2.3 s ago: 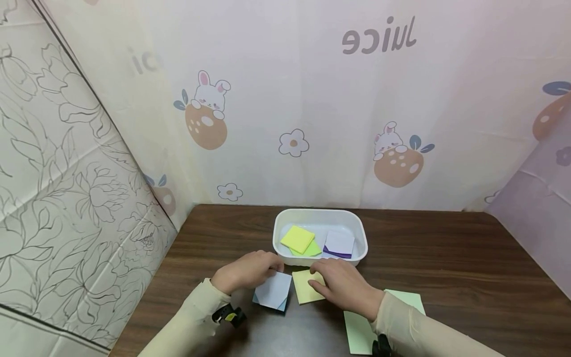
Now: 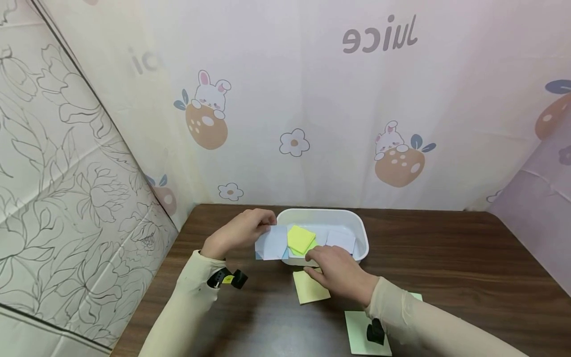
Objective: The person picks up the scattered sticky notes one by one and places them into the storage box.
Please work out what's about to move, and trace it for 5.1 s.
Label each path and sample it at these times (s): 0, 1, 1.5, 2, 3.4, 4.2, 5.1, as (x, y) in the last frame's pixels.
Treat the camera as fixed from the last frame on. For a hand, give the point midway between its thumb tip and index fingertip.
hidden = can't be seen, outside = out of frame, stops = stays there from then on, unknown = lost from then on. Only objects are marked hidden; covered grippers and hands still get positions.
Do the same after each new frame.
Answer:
white and blue sticky note pad: (272, 243) (286, 231) (293, 232) (302, 239) (305, 247) stops
left hand: (280, 229) (292, 219) (301, 219) (311, 227) (317, 238) (320, 233) (329, 238)
right hand: (316, 267) (321, 257) (325, 254) (329, 253) (331, 251) (336, 248) (339, 256)

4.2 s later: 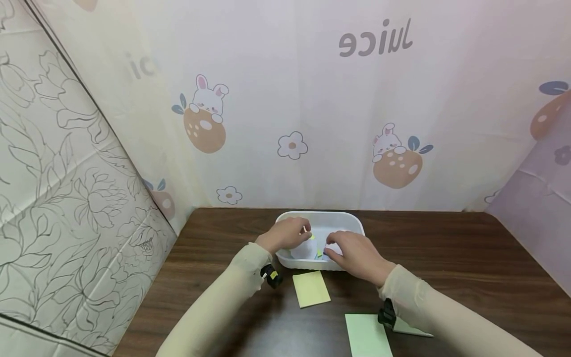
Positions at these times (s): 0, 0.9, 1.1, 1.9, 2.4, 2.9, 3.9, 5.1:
pale green sticky note pad: (408, 327) (408, 327) (408, 327) (408, 327) (408, 327) (408, 327) (406, 314) (409, 306)
left hand: (319, 235) (328, 241) (330, 244) (349, 260) (359, 275) (364, 290) (372, 299) (373, 298)
right hand: (335, 250) (338, 258) (343, 259) (368, 258) (387, 267) (397, 282) (402, 303) (406, 294)

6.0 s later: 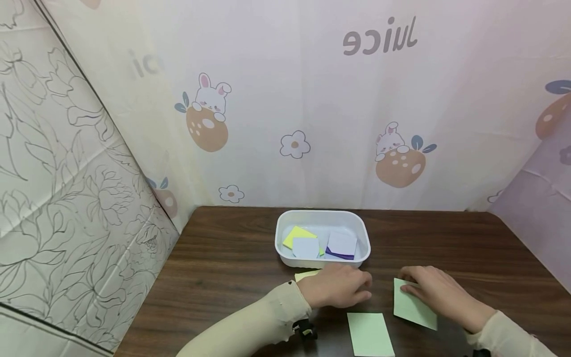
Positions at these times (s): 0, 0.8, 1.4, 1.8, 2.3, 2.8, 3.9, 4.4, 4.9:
pale green sticky note pad: (415, 303) (415, 298) (412, 294) (409, 290) (404, 285) (400, 276) (386, 263) (380, 259) (374, 255)
left hand: (377, 296) (378, 289) (378, 285) (375, 280) (373, 273) (373, 269) (367, 259) (362, 258) (359, 255)
right hand: (409, 289) (409, 283) (407, 277) (404, 274) (399, 268) (397, 260) (384, 248) (377, 244) (373, 241)

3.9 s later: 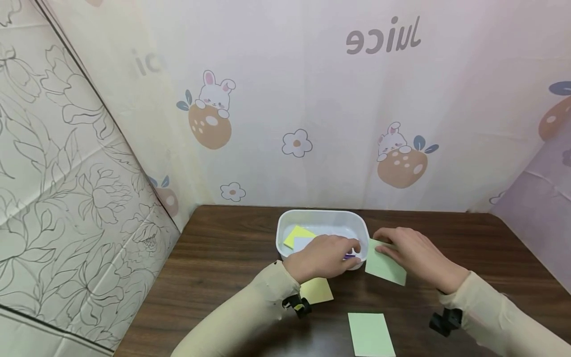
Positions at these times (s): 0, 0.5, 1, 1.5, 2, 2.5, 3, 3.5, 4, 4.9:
pale green sticky note pad: (386, 262) (381, 258) (375, 254) (371, 249) (365, 244) (358, 240) (354, 241) (349, 239) (347, 246) (343, 251)
left hand: (368, 258) (363, 256) (360, 254) (357, 251) (354, 248) (352, 247) (348, 246) (347, 246) stops
right hand: (385, 247) (378, 243) (374, 240) (370, 236) (364, 231) (358, 229) (352, 228) (347, 227) (348, 234) (343, 239)

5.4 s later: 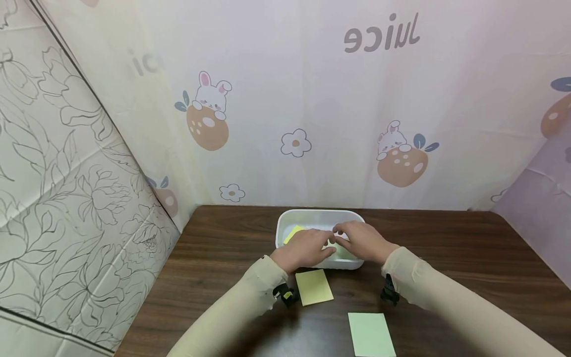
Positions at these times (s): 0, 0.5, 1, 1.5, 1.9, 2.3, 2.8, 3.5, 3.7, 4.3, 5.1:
left hand: (344, 248) (342, 246) (339, 248) (337, 255) (337, 260) (338, 266) (338, 279) (323, 291) (320, 295) (318, 294) (320, 286)
right hand: (343, 238) (344, 237) (349, 244) (350, 252) (349, 259) (348, 267) (348, 280) (346, 296) stops

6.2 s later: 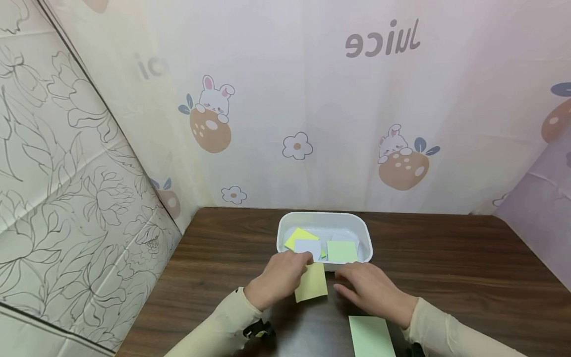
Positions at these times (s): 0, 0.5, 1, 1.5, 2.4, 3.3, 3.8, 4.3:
pale yellow sticky note pad: (311, 283) (307, 277) (305, 271) (304, 263) (307, 251) (308, 242) (311, 240) (313, 239)
left hand: (317, 270) (313, 264) (311, 257) (310, 249) (311, 238) (312, 230) (315, 228) (318, 226)
right hand: (345, 287) (343, 283) (341, 275) (342, 269) (343, 263) (347, 258) (350, 256) (351, 255)

